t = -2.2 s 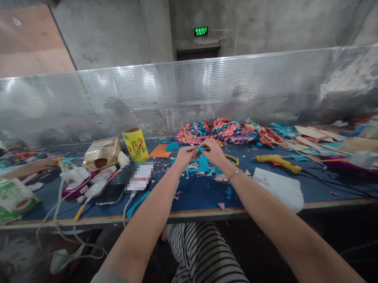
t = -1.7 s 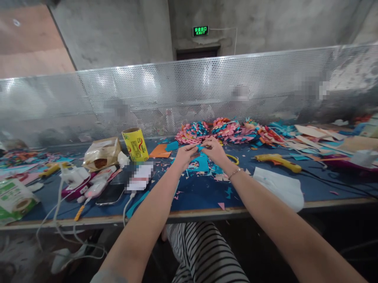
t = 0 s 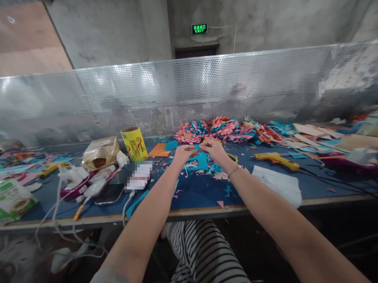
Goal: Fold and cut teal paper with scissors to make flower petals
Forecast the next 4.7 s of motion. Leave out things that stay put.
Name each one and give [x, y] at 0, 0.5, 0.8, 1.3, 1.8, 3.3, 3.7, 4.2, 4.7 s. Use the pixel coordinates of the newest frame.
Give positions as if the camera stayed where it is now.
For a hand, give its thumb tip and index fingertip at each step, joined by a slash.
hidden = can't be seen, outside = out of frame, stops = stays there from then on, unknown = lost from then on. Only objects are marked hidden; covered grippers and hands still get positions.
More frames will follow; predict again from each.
right hand: [199, 147]/[201, 148] [198, 148]/[200, 150] [198, 149]/[200, 152] [199, 148]/[201, 146] [201, 147]/[199, 144] [198, 149]/[194, 150] [200, 151]/[195, 153] [200, 149]/[196, 152] [197, 148]/[198, 148]

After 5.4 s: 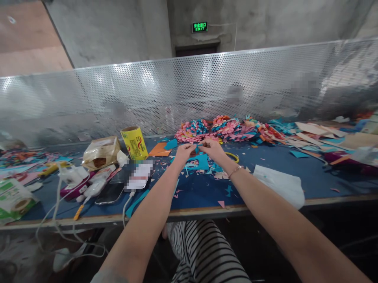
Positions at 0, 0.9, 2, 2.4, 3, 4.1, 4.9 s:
left hand: [198, 144]/[195, 149] [195, 141]/[195, 147] [199, 149]/[197, 150] [196, 146]/[192, 146] [198, 147]/[193, 147] [199, 148]/[197, 149] [197, 152]/[197, 153]

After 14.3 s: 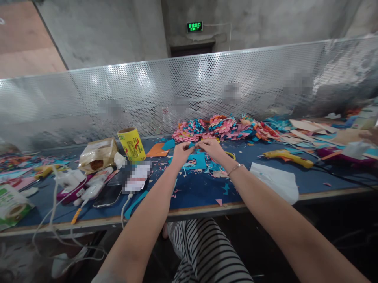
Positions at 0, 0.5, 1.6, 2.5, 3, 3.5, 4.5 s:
left hand: [196, 147]/[187, 152] [196, 147]/[186, 151] [197, 146]/[189, 147] [194, 146]/[190, 144] [196, 145]/[190, 144] [196, 145]/[190, 144] [198, 146]/[193, 146]

